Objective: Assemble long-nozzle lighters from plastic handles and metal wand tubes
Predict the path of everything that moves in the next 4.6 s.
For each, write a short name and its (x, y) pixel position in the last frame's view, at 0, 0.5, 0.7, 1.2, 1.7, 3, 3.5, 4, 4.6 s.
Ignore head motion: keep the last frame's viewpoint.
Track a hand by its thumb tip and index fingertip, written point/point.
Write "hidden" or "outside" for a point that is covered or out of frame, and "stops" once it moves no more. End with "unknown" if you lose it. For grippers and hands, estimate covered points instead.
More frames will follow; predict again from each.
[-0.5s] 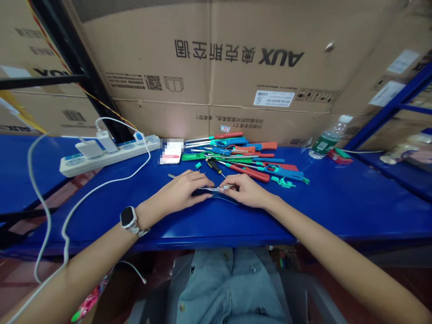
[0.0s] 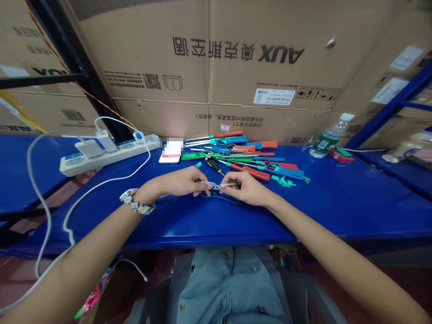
metal wand tube with igniter mechanism: (205, 184) (206, 183) (207, 183) (205, 187) (203, 188) (209, 189) (207, 189) (208, 189) (212, 190)
left hand: (215, 189)/(205, 197) (217, 189)/(207, 195) (218, 184)/(212, 193) (218, 186)/(210, 195) (215, 203)/(214, 189) (220, 199)/(216, 189) (220, 199)/(216, 190) (221, 200)/(217, 191) (223, 193)/(225, 194)
right hand: (218, 190)/(222, 189) (222, 185)/(219, 181) (225, 187)/(219, 181) (220, 197)/(220, 198) (220, 196)/(221, 198) (223, 194)/(227, 195) (224, 194)/(227, 194) (224, 195)/(226, 194) (228, 192)/(224, 195)

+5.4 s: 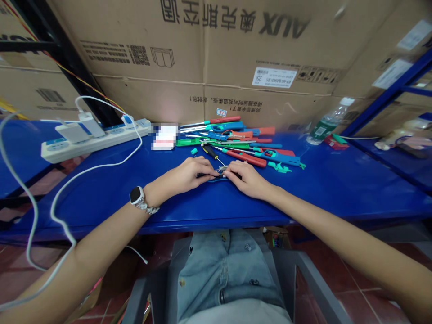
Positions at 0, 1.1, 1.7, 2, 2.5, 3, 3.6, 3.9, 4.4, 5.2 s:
metal wand tube with igniter mechanism: (206, 175) (215, 172) (217, 173) (216, 172) (218, 172) (221, 172) (218, 168) (218, 168) (216, 170) (206, 171)
left hand: (216, 177)/(220, 179) (214, 177)/(220, 182) (214, 177)/(219, 182) (213, 178)/(216, 184) (216, 180)/(219, 187) (217, 178)/(219, 181) (219, 181)/(218, 181) (220, 180)/(217, 181) (219, 180)/(218, 180) (202, 171)/(206, 175)
right hand: (223, 173)/(228, 181) (224, 174)/(231, 179) (223, 175)/(230, 180) (222, 175)/(230, 180) (224, 175)/(230, 180) (229, 182)/(227, 179) (227, 168)/(222, 166) (227, 167)/(228, 168) (230, 170)/(223, 172) (231, 172)/(223, 170)

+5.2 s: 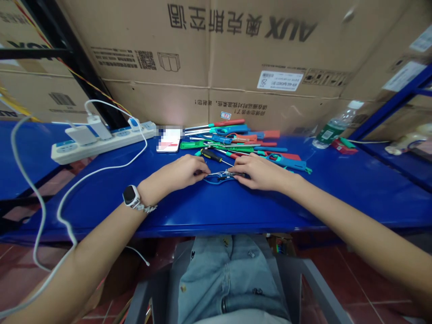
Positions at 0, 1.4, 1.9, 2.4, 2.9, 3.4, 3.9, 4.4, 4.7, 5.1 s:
right hand: (236, 176)/(227, 174) (237, 177)/(228, 173) (223, 173)/(220, 167) (222, 171)/(220, 175) (222, 172)/(220, 176) stops

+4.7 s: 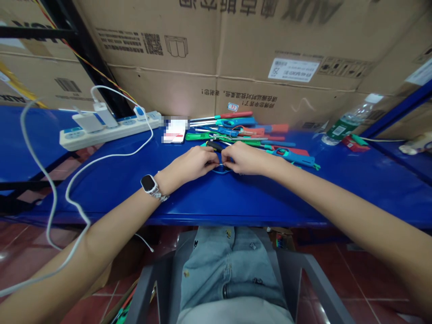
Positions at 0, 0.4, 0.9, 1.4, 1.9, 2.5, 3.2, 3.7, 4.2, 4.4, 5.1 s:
metal wand tube with igniter mechanism: (219, 164) (220, 164) (219, 164) (217, 164) (210, 165) (208, 161) stops
blue plastic handle half-shell: (221, 169) (224, 169) (224, 169) (226, 170) (226, 169) (226, 166) (256, 161) stops
small teal plastic trigger: hidden hidden hidden hidden hidden hidden hidden (295, 167) (296, 167) (298, 161) (220, 146)
left hand: (216, 164)/(218, 167) (216, 163)/(217, 166) (213, 163)/(217, 165) (209, 163)/(215, 170) (211, 172)/(213, 173) (222, 171)/(217, 167) (244, 164)/(243, 162) (284, 166)/(286, 163) (290, 169)/(289, 167) (293, 166)/(292, 163) (220, 143)/(220, 150)
right hand: (228, 164)/(225, 168) (229, 167)/(225, 168) (229, 167)/(226, 168) (228, 167)/(226, 165) (223, 166)/(224, 163) (227, 160)/(228, 161) (276, 157)/(276, 164) (300, 174)/(297, 165) (299, 171)/(295, 168) (300, 164)/(294, 160) (223, 151)/(218, 149)

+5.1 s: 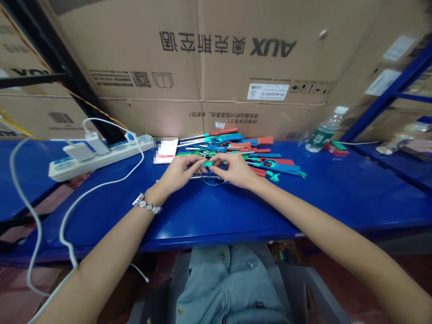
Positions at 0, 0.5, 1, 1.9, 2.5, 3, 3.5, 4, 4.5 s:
metal wand tube with igniter mechanism: (194, 177) (194, 177) (194, 177) (194, 177) (203, 182) (210, 181) (212, 180) (214, 178) (210, 179)
small teal plastic trigger: (209, 165) (214, 172) (210, 177) (216, 179) (215, 180) hidden hidden hidden hidden
left hand: (209, 163)/(210, 168) (212, 172)/(216, 171) (206, 174)/(207, 176) (210, 177)/(213, 179) (209, 184)/(211, 181) (206, 179)/(209, 183) (206, 180)/(209, 185) (209, 177)/(211, 181) (211, 179)/(212, 181)
right hand: (213, 169)/(208, 167) (217, 173)/(215, 175) (227, 172)/(221, 172) (226, 177)/(221, 178) (218, 183)/(217, 182) (220, 181)/(218, 183) stops

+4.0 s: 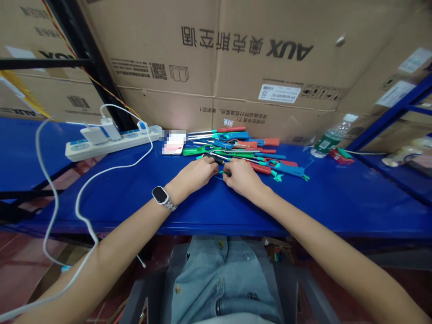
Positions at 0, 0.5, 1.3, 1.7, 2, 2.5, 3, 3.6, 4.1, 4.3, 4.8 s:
metal wand tube with igniter mechanism: (218, 172) (214, 172) (210, 171) (211, 172) (208, 171) (209, 173) (204, 172) stops
blue plastic handle half-shell: (219, 176) (221, 176) (215, 174) (217, 174) (219, 175) (227, 176) (231, 176) (226, 175) stops
left hand: (214, 171)/(214, 175) (216, 172)/(216, 174) (215, 176)/(212, 173) (215, 175)/(212, 173) (213, 174)/(212, 173) (221, 182)/(222, 172) (215, 167)/(215, 173) (197, 153)/(202, 154) (196, 152)/(200, 153) (201, 155)/(207, 157) (203, 156)/(208, 158)
right hand: (225, 174)/(224, 175) (225, 173)/(223, 175) (223, 173)/(220, 175) (223, 172)/(220, 175) (222, 177)/(217, 173) (229, 176)/(224, 172) (231, 177)/(226, 174) (219, 152)/(215, 150) (217, 146)/(210, 142) (224, 148)/(221, 145) (224, 142)/(223, 144)

